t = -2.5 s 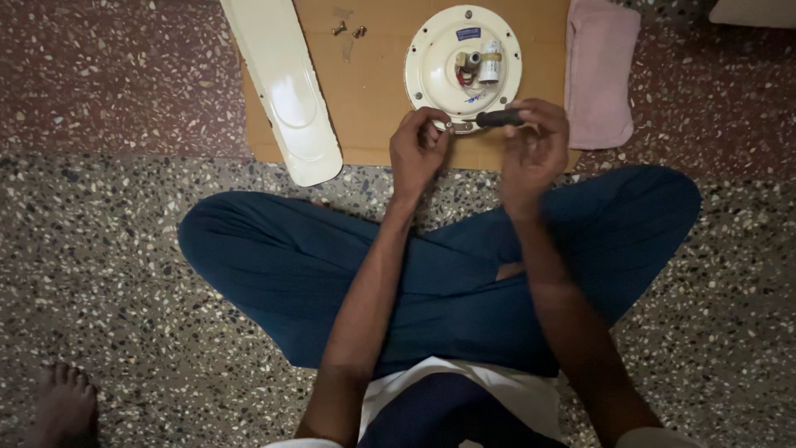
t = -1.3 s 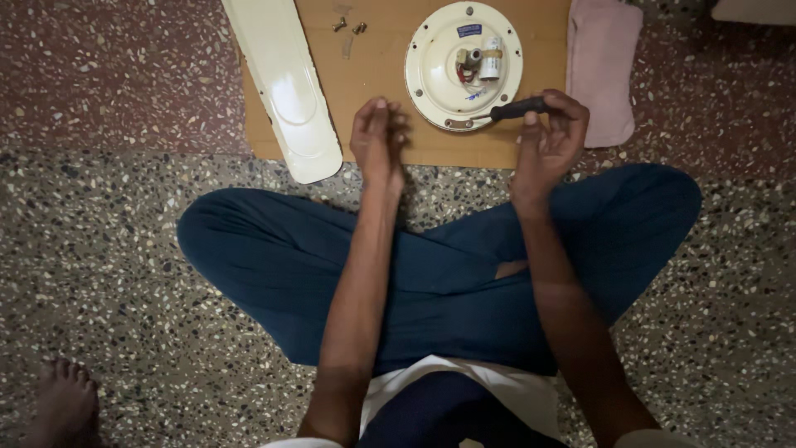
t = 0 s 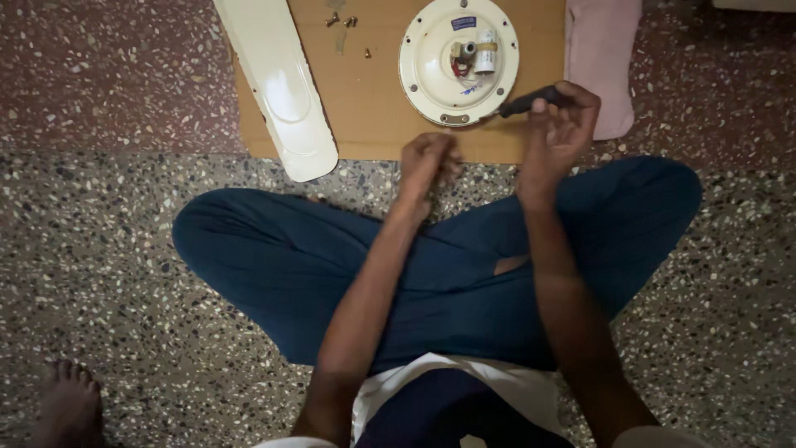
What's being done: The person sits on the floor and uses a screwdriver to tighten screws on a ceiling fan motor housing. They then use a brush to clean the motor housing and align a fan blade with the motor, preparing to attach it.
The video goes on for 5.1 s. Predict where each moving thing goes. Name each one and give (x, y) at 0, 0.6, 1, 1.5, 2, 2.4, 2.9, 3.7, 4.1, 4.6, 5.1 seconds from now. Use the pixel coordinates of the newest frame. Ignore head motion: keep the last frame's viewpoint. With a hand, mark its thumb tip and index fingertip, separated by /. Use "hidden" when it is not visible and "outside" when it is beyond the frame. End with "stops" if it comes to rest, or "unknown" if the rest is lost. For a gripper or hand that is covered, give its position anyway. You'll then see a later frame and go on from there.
black-handled screwdriver: (520, 106) (500, 111) (497, 109) (487, 113) stops
left hand: (444, 137)/(452, 142) (458, 124)/(462, 133) stops
right hand: (535, 99)/(562, 87) (514, 106)/(532, 94) (508, 107)/(530, 94) (491, 118)/(506, 106) (485, 121)/(500, 109) (502, 126)/(496, 110) (492, 117)/(503, 108) stops

